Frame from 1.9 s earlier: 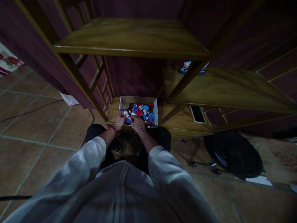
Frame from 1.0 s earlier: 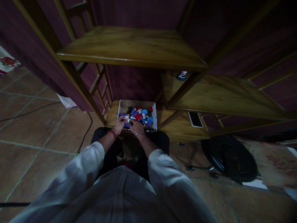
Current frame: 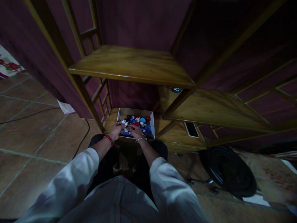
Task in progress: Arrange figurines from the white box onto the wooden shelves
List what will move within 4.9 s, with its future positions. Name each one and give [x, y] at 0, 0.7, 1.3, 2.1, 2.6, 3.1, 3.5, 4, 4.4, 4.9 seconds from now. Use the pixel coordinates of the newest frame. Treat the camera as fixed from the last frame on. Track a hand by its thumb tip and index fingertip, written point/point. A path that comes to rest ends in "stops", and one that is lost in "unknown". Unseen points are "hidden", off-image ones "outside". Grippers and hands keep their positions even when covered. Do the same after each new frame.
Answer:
left hand: [126, 123]/[123, 123] [125, 125]/[123, 123] [126, 123]/[124, 122] [124, 120]/[123, 119] [126, 125]/[125, 124] [129, 127]/[127, 125] [127, 124]/[125, 124] [126, 124]/[123, 123] [125, 126]/[124, 124] [128, 129]/[127, 126]
right hand: [131, 127]/[128, 125] [129, 130]/[127, 128] [130, 128]/[127, 125] [129, 122]/[127, 120] [135, 130]/[133, 129] [133, 136]/[132, 132] [134, 133]/[133, 128] [133, 131]/[130, 126] [135, 130]/[132, 124] [139, 130]/[135, 126]

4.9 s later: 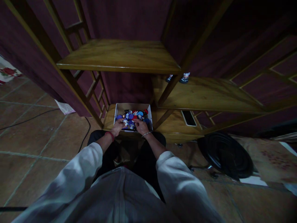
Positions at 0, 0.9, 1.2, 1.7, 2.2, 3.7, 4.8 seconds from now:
left hand: [126, 123]/[125, 121] [129, 127]/[129, 125] [128, 127]/[128, 125] [129, 127]/[129, 124] [132, 127]/[133, 120] [131, 124]/[128, 120] [129, 124]/[129, 121]
right hand: [136, 124]/[133, 120] [135, 125]/[134, 123] [134, 125]/[134, 124] [133, 123]/[134, 121] [132, 123]/[132, 121] [139, 123]/[139, 123] [136, 119]/[134, 116]

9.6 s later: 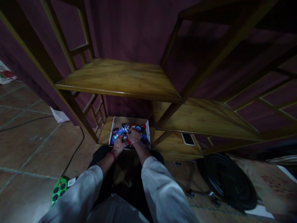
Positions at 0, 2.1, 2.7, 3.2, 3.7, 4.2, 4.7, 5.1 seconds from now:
right hand: [128, 133]/[129, 132] [139, 141]/[137, 136] [139, 140]/[138, 135] [136, 140]/[138, 134] [133, 141]/[132, 134] [131, 139]/[128, 132] [132, 141]/[131, 138] [137, 141]/[134, 138]

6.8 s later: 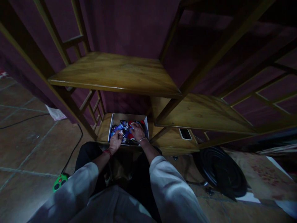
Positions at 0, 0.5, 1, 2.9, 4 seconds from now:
right hand: [132, 129]/[130, 125] [140, 129]/[137, 123] [129, 133]/[127, 131] [132, 135]/[129, 132] [131, 137]/[129, 134]

